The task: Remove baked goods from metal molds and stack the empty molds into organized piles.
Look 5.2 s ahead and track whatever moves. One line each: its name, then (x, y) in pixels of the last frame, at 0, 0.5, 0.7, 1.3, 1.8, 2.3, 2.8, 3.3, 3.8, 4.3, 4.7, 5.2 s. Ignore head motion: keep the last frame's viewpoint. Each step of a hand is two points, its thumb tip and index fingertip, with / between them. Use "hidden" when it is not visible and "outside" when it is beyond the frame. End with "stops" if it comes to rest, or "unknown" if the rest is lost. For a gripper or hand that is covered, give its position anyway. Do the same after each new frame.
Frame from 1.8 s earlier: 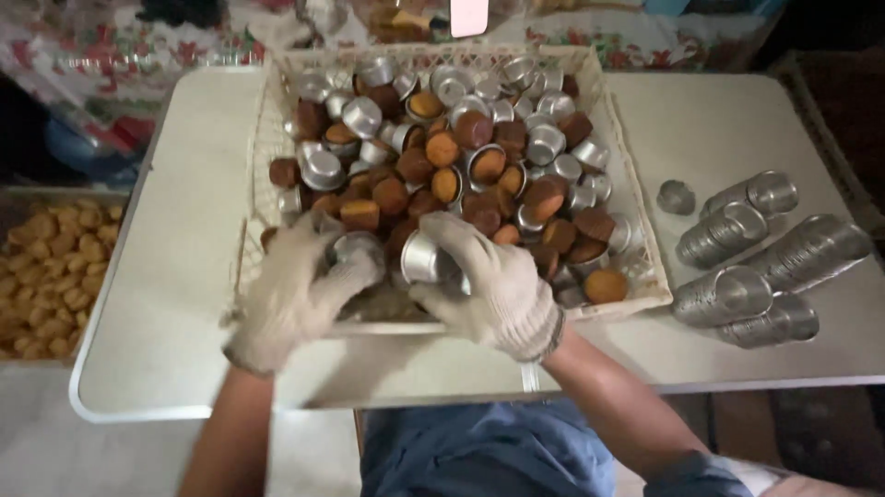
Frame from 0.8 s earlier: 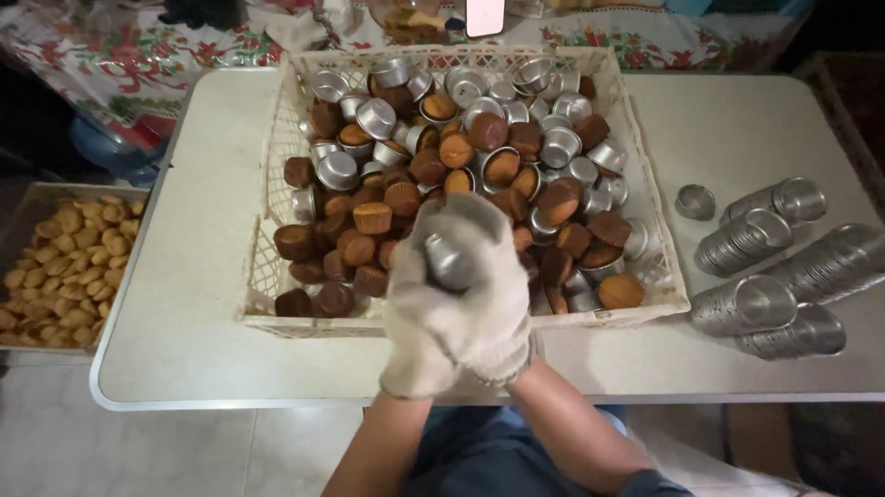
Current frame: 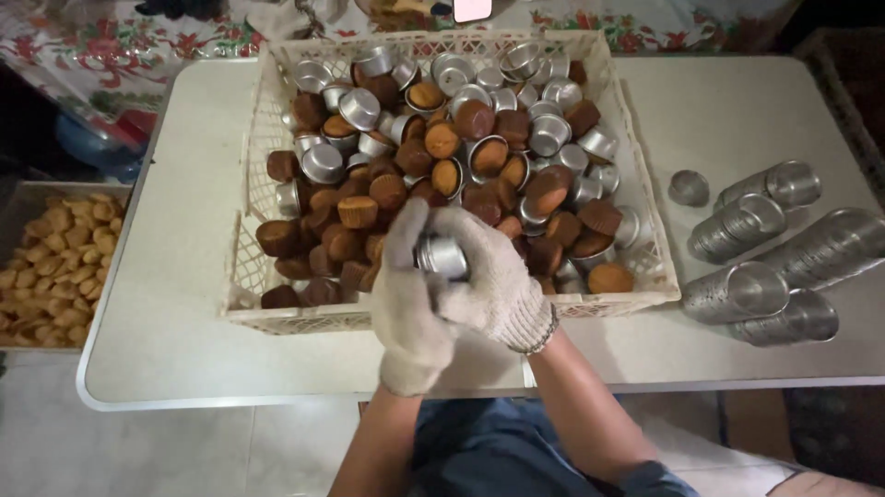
stack of nested metal molds: (442, 257) (560, 240) (567, 250) (552, 259) (558, 270) (553, 276) (554, 282) (557, 286) (553, 287) (528, 292) (461, 276) (499, 259)
small metal mold: hidden hidden hidden hidden hidden hidden hidden hidden hidden (413, 294) (438, 288) (395, 252)
left hand: (444, 256)/(427, 217) (419, 279)/(415, 246) (383, 284)/(372, 275) (447, 291)/(443, 245) (447, 275)/(444, 237) (478, 293)/(470, 260) (470, 276)/(463, 251) (488, 296)/(481, 278) (476, 273)/(472, 263) (451, 266)/(450, 259) (445, 261)/(430, 224) (436, 245)/(398, 207)
right hand: (425, 282)/(420, 226) (524, 243)/(566, 214) (532, 250)/(568, 224) (503, 251)/(542, 222) (510, 263)/(553, 230) (506, 274)/(547, 234) (513, 285)/(546, 234) (506, 290)/(541, 254) (506, 289)/(542, 254) (473, 297)/(501, 252) (437, 292)/(436, 233) (469, 274)/(483, 226)

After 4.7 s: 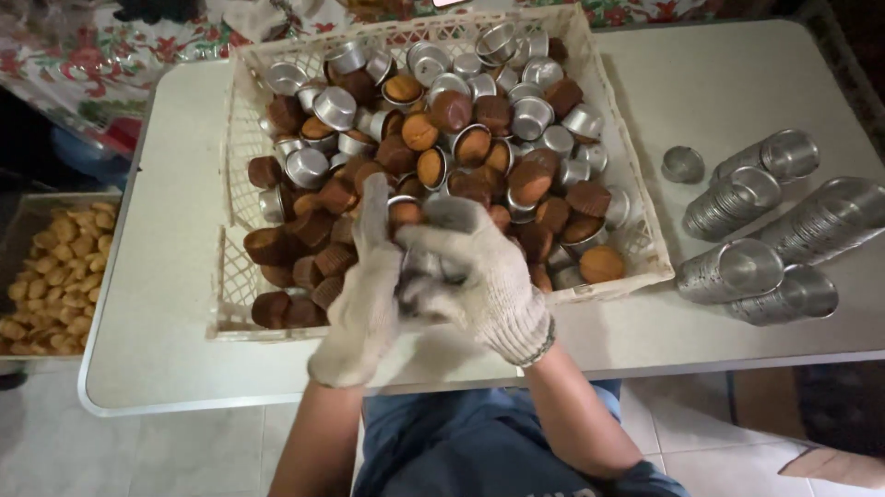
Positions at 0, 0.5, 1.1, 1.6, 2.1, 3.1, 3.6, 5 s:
stack of nested metal molds: (431, 269) (470, 251) (429, 263) (480, 292) (522, 245) (507, 259) (500, 258) (459, 276)
small metal mold: (409, 283) (366, 248) hidden hidden hidden hidden hidden hidden
small brown cake: hidden (359, 248) (407, 260) (464, 275) (457, 284) hidden hidden hidden
left hand: (413, 256)/(402, 218) (406, 239)/(368, 202) (328, 229)/(311, 211) (329, 271)/(318, 252) (392, 281)/(384, 285) (449, 319)/(425, 258) (439, 286)/(420, 249) (404, 199)/(428, 222)
right hand: (409, 287)/(403, 227) (441, 267)/(452, 218) (397, 284)/(407, 212) (406, 298)/(475, 268) (473, 256)/(501, 212) (471, 265)/(490, 214) (455, 265)/(478, 222) (423, 291)/(421, 241)

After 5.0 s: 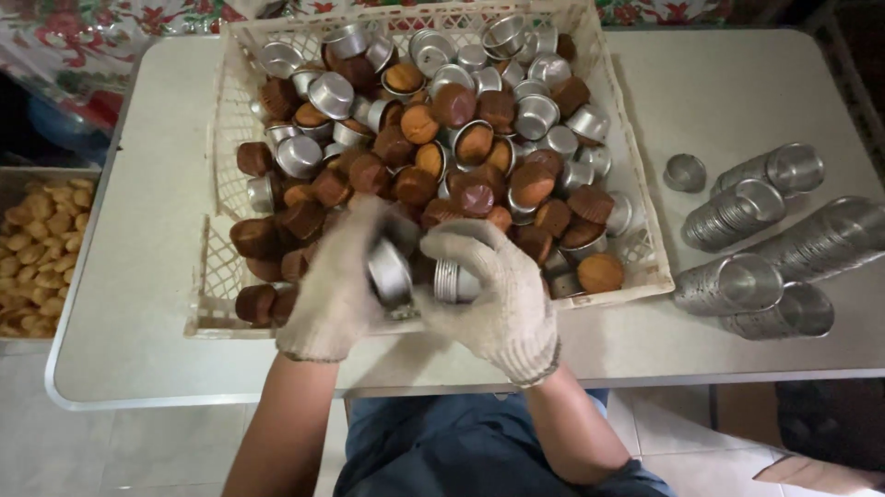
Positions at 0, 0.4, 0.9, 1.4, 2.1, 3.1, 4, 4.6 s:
stack of nested metal molds: (456, 280) (447, 271) (537, 267) (542, 279) (537, 284) (522, 300) (511, 294) (505, 296)
small metal mold: (389, 272) (421, 262) hidden hidden hidden hidden hidden hidden
left hand: (402, 197)/(427, 221) (421, 220)/(419, 212) (422, 248)/(414, 248) (471, 273)/(432, 258) (449, 277)/(449, 258) (438, 287)/(437, 273) (414, 295)/(412, 284) (447, 269)/(442, 258)
right hand: (418, 293)/(418, 242) (415, 303)/(442, 213) (501, 256)/(531, 236) (506, 256)/(543, 246) (495, 280)/(537, 256) (474, 286)/(523, 260) (460, 287)/(487, 249) (455, 290)/(484, 250)

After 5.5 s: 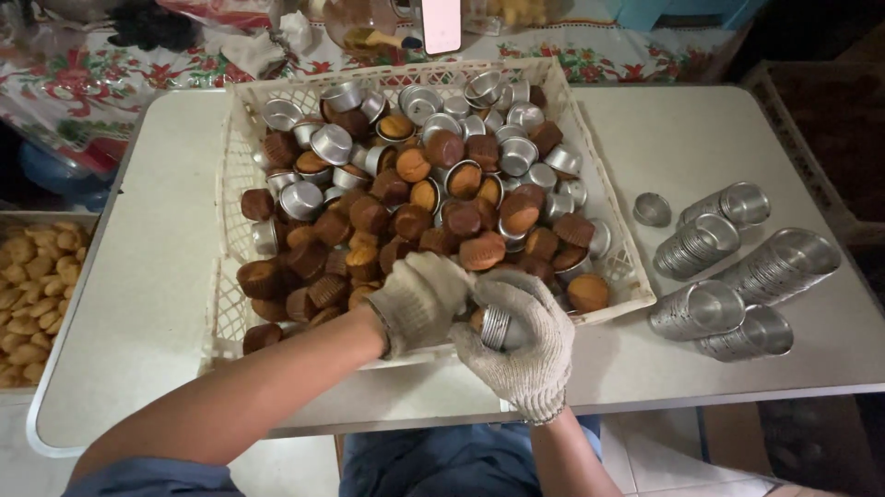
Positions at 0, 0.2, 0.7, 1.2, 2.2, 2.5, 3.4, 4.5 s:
stack of nested metal molds: (502, 329) (501, 325) (466, 280) (467, 283) (491, 313) (496, 301) (494, 309) (484, 317)
small metal mold: hidden (464, 267) (435, 238) (369, 245) (451, 307) (474, 293) (474, 301) (464, 309)
left hand: (438, 293)/(448, 300) (477, 294)/(465, 270) (475, 233)/(458, 200) (414, 258)/(378, 203) (423, 309)/(446, 263) (429, 297)/(405, 283) (410, 301)/(433, 246) (475, 248)/(447, 186)
right hand: (457, 322)/(480, 291) (451, 316)/(477, 282) (429, 292)/(430, 260) (428, 294)/(463, 237) (440, 343)/(458, 281) (439, 324)/(492, 269) (447, 330)/(486, 284) (442, 332)/(464, 284)

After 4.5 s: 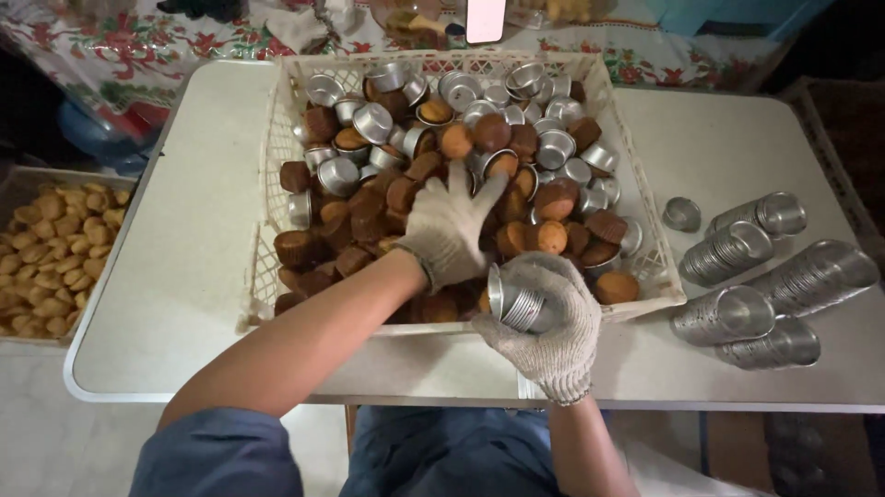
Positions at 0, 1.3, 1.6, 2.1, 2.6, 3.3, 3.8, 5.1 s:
stack of nested metal molds: (517, 302) (510, 306) (510, 307) (513, 303) (510, 301) (513, 305) (518, 310) (523, 270)
small metal mold: hidden hidden hidden (480, 227) (481, 238) (481, 247) (486, 229) (491, 200)
small brown cake: hidden hidden hidden hidden hidden hidden (475, 225) (472, 191)
left hand: (505, 237)/(483, 173) (492, 223)/(475, 188) (510, 212)/(497, 195) (495, 262)/(463, 239) (445, 191)/(416, 181) (491, 233)/(484, 223) (504, 272)/(490, 218) (480, 236)/(496, 212)
right hand: (474, 314)/(500, 268) (466, 321)/(493, 280) (468, 320)/(496, 280) (471, 313)/(505, 272) (465, 312)/(501, 270) (468, 314)/(497, 273) (474, 323)/(505, 276) (500, 253)/(519, 231)

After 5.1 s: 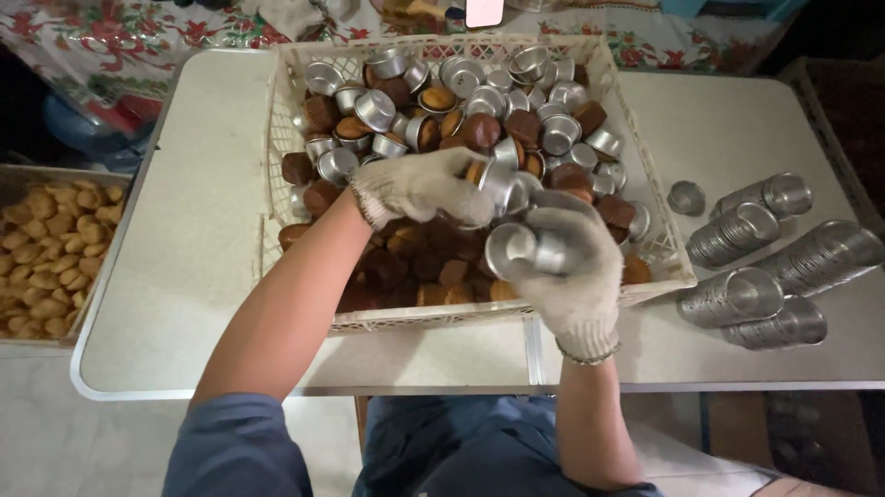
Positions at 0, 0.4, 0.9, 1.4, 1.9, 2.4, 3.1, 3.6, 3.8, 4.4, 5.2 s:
stack of nested metal molds: (532, 251) (555, 239) (548, 239) (619, 257) (580, 237) (552, 236) (533, 264) (515, 242) (519, 257) (517, 264) (511, 263)
small metal mold: (495, 184) (518, 206) hidden hidden hidden hidden hidden hidden hidden hidden hidden
small brown cake: (476, 175) (503, 196) (553, 208) (616, 223) hidden hidden hidden hidden hidden hidden hidden
small metal mold: hidden hidden (508, 199) (503, 129) (548, 226) hidden hidden hidden hidden hidden hidden
small brown cake: hidden hidden hidden (480, 130) (527, 228) (514, 215) hidden hidden hidden hidden hidden
small metal mold: hidden hidden hidden hidden hidden (494, 172) (502, 249) hidden hidden hidden hidden
small brown cake: hidden hidden hidden hidden hidden hidden (491, 245) (496, 234) (484, 222) hidden hidden
left hand: (486, 220)/(500, 196) (523, 237)/(518, 224) (525, 207)/(522, 208) (523, 148)/(520, 133) (529, 237)/(571, 181) (523, 186)/(526, 145) (564, 190)/(568, 191) (533, 154)/(523, 159) (476, 125)/(463, 144) (468, 227)/(450, 156) (491, 227)/(477, 180)
right hand: (508, 236)/(527, 212) (530, 241)/(559, 201) (512, 246)/(536, 200) (571, 213)/(589, 213) (544, 255)/(579, 200) (507, 242)/(547, 200) (491, 274)/(520, 217) (474, 252)/(505, 206) (480, 255)/(512, 202) (484, 272)/(506, 220) (476, 277)/(500, 219)

